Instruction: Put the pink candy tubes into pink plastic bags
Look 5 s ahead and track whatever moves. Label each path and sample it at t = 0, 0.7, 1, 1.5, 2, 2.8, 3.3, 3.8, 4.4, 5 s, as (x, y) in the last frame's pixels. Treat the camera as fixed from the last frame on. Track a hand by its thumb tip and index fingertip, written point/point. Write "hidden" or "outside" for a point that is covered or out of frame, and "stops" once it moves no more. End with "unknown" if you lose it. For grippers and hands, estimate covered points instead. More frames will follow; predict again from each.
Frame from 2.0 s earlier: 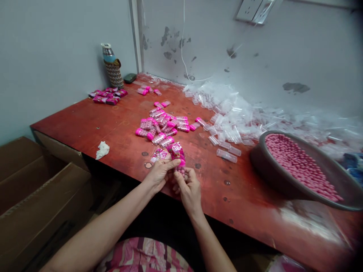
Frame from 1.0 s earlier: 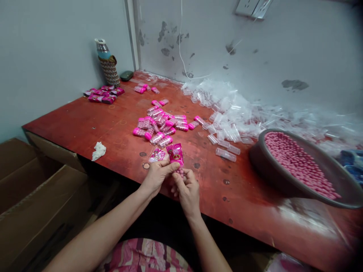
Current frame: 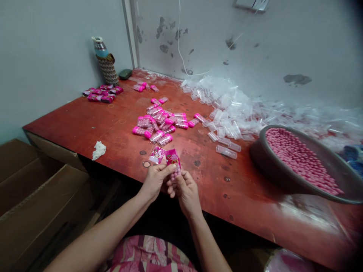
pink-capped candy tube: (175, 173) (4, 171) hidden hidden hidden hidden hidden hidden hidden hidden
pink printed plastic bag: (172, 159) (11, 162) hidden hidden hidden hidden hidden hidden hidden hidden
pink printed plastic bag: (157, 156) (157, 156) (158, 155) (162, 155) (147, 161) (160, 152) (170, 150) (170, 149) (173, 151) (174, 151)
pink-capped candy tube: (165, 140) (165, 140) (165, 140) (165, 140) (165, 137) (172, 167) (177, 167) stops
left hand: (175, 166)/(173, 176) (83, 155)/(99, 142) (157, 158)/(158, 151) (160, 161)/(161, 151) (152, 163)/(153, 167) (161, 152)/(161, 154) (174, 158)/(173, 158) (177, 158)/(175, 163) (176, 160)/(175, 166) (176, 163)/(179, 170)
right hand: (178, 175)/(177, 176) (180, 168)/(178, 172) (177, 167)/(175, 171) (167, 157)/(171, 150) (159, 137)/(170, 137) (169, 172)/(170, 170) (173, 172)/(172, 175) (172, 170)/(172, 175) (173, 171)/(169, 175) (174, 171)/(172, 178)

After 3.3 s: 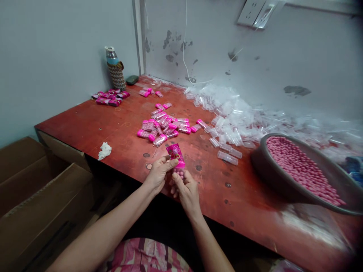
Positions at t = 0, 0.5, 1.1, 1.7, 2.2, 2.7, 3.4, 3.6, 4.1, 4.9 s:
pink printed plastic bag: (175, 153) (175, 152) (177, 154) (178, 154) (175, 156) (171, 158) (173, 159) (175, 157) (173, 160) (176, 163)
pink-capped candy tube: (180, 170) (179, 170) (178, 171) (179, 170) (178, 171) (175, 173) (178, 174) (180, 175) (177, 177) (179, 178)
left hand: (178, 161)/(177, 161) (180, 161)/(178, 165) (180, 163)/(178, 168) (180, 165)/(182, 173) (177, 166)/(180, 176) (177, 169)/(179, 174) (177, 171)/(178, 177) (177, 169)/(179, 174) (175, 169)/(175, 177) (178, 177)/(182, 181)
right hand: (176, 174)/(175, 178) (175, 173)/(175, 178) (176, 173)/(172, 177) (177, 174)/(175, 180) (176, 176)/(173, 181) (173, 178)/(172, 184) (174, 178)/(173, 185) (175, 178)/(175, 184) (172, 180)/(172, 186) (174, 182)/(173, 188)

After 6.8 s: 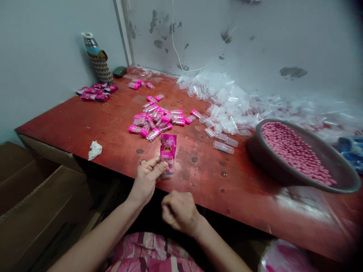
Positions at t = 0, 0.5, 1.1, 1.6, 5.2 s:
pink printed plastic bag: (168, 147) (168, 152) (168, 156) (168, 157) hidden
pink-capped candy tube: (167, 166) (174, 171) (174, 174) (174, 175) hidden
left hand: (168, 165)/(170, 163) (168, 161)/(174, 166) (172, 163)/(173, 171) (172, 167)/(175, 173) (130, 105)/(126, 104)
right hand: (172, 200)/(169, 203) (178, 176)/(179, 172) (176, 178)/(178, 179) (176, 181)/(178, 181) (166, 142)/(166, 144)

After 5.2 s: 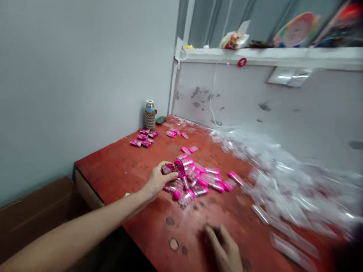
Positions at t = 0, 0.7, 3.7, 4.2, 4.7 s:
stack of pink plastic bags: (173, 169) outside hidden hidden (131, 172)
left hand: (177, 173)/(171, 167) outside unknown
right hand: (210, 228)/(207, 228) outside unknown

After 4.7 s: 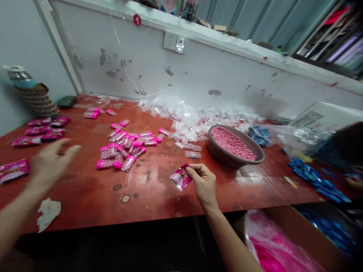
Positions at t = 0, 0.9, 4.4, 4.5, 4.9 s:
pink printed plastic bag: (181, 177) (176, 191) (139, 194) (140, 193) (144, 190)
left hand: (83, 146)/(85, 142) (171, 173)/(173, 181) (136, 177)/(147, 186) (136, 178)/(148, 184) (127, 196)/(128, 210)
right hand: (189, 168)/(188, 167) (176, 181)/(179, 184) (136, 195)/(143, 195) (138, 188)/(146, 191) (136, 176)/(145, 175)

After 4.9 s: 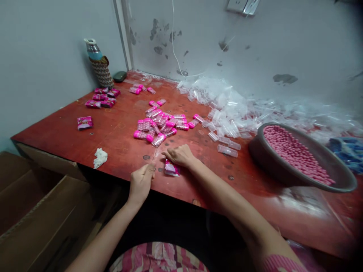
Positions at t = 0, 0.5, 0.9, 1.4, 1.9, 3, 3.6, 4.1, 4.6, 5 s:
pink printed plastic bag: (171, 167) (174, 162) (173, 159) (168, 161) (160, 164) (147, 163) (166, 161) (174, 158) (179, 157) (176, 159)
pink-capped candy tube: (158, 140) (158, 140) (158, 140) (158, 140) (158, 140) (178, 158) (180, 177) stops
left hand: (156, 166)/(154, 178) (172, 167)/(172, 160) (172, 167)/(175, 161) (102, 158)/(101, 152) (160, 164)/(166, 166) (149, 161)/(149, 164) (165, 160)/(166, 161) (177, 166)/(177, 165) (184, 169)/(184, 176) (181, 169)/(182, 178)
right hand: (165, 153)/(172, 154) (176, 142)/(176, 147) (180, 158)/(182, 158) (171, 157)/(174, 154) (163, 161)/(167, 157) (175, 160)/(176, 161) (178, 182)/(176, 181) (177, 179)/(176, 182) stops

